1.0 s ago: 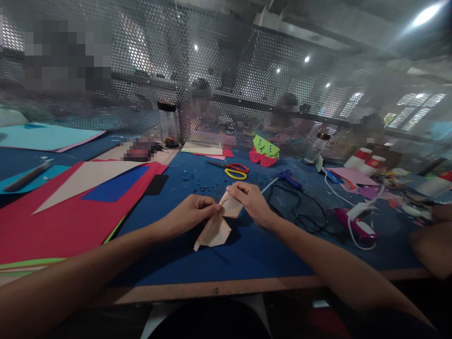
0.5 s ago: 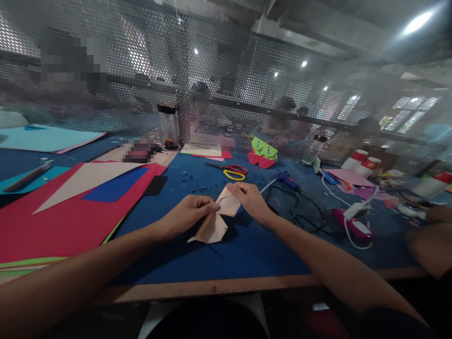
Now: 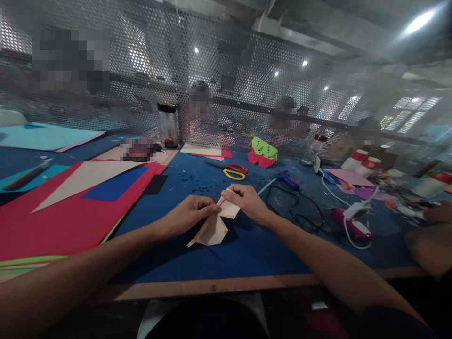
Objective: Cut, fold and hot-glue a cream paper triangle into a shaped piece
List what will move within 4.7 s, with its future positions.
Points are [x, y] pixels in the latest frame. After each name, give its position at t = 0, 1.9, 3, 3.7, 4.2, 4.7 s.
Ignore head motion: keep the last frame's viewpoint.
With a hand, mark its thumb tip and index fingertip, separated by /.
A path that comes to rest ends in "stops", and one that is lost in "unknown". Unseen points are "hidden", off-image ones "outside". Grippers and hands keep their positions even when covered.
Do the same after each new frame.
cream folded paper glasses: [219, 217] [218, 195] [211, 182] [214, 178] [217, 180] [216, 182]
left hand: [223, 207]/[207, 217] [215, 202]/[214, 204] [209, 185]/[210, 185] [199, 178]/[199, 176] [204, 181]/[202, 179] [203, 175]/[204, 174]
right hand: [221, 191]/[227, 202] [237, 171]/[230, 183] [226, 188]/[226, 188] [235, 175]/[236, 179] [238, 173]/[239, 167] [230, 183]/[232, 174]

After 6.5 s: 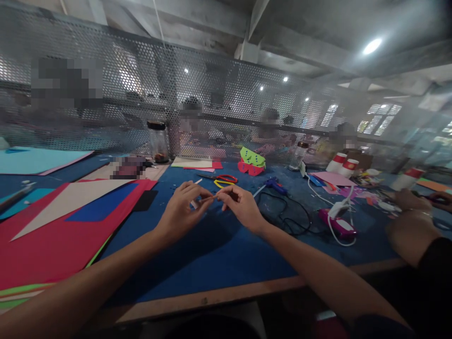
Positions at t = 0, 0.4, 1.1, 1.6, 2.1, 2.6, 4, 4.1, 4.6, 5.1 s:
right hand: [218, 193]/[217, 195] [216, 195]/[218, 197] [216, 198]/[217, 201] [215, 201]/[218, 203] [218, 197]/[220, 197] [216, 201]/[214, 200] [215, 201]/[214, 200] [215, 202]/[215, 200] [216, 203]/[216, 201] [217, 203]/[217, 205]

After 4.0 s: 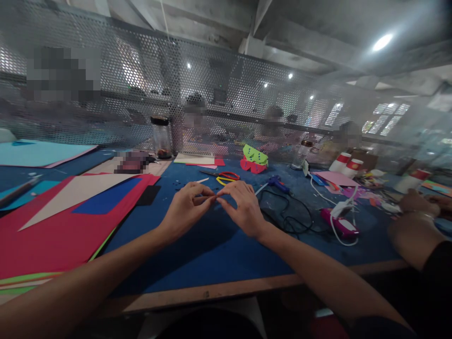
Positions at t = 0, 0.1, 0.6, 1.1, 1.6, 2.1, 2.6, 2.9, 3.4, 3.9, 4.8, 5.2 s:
cream folded paper glasses: [206, 198] [206, 198] [204, 200] [206, 199] [205, 198] [200, 197] [195, 201] [195, 204] [194, 213] [188, 223] [191, 238] [193, 240]
left hand: [215, 197]/[215, 198] [215, 197]/[216, 198] [213, 199]/[216, 200] [211, 199]/[215, 200] [212, 197]/[214, 200] [209, 188]/[212, 193] [193, 178]/[195, 179] [193, 183]/[191, 179] [194, 184]/[194, 183] [204, 187]/[204, 187] [213, 198]/[211, 199] [211, 199]/[209, 201]
right hand: [218, 198]/[217, 196] [218, 198]/[218, 196] [218, 199]/[219, 198] [219, 199]/[219, 201] [219, 197]/[218, 199] [219, 198]/[220, 200] [221, 197]/[221, 200] [221, 199]/[221, 202] [220, 206]/[220, 208] [222, 188]/[222, 184] [211, 196]/[214, 196] [214, 198]/[213, 198]

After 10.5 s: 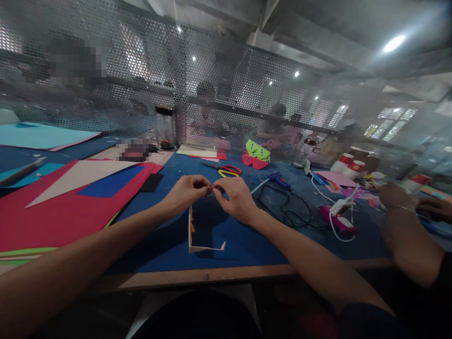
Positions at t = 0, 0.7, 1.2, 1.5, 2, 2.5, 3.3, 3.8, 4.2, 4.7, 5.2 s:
cream folded paper glasses: [191, 227] [191, 227] [190, 226] [191, 225] [191, 225] [192, 225] [193, 225] [191, 225] [189, 224] [189, 223] [194, 218]

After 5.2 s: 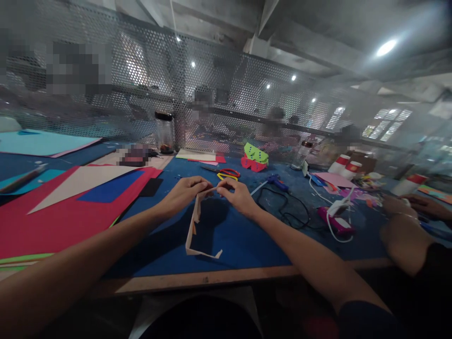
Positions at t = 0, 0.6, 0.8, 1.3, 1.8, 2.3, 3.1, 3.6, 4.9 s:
cream folded paper glasses: [194, 221] [199, 225] [202, 230] [205, 197] [201, 189] [204, 186] [207, 188] [207, 189] [209, 192]
right hand: [217, 189]/[217, 191] [215, 188]/[215, 190] [214, 190]/[214, 193] [236, 170]/[233, 171] [221, 182]/[222, 176] [219, 185]/[218, 176] [220, 186]/[217, 179] [226, 175]/[220, 179] [224, 178]/[222, 178]

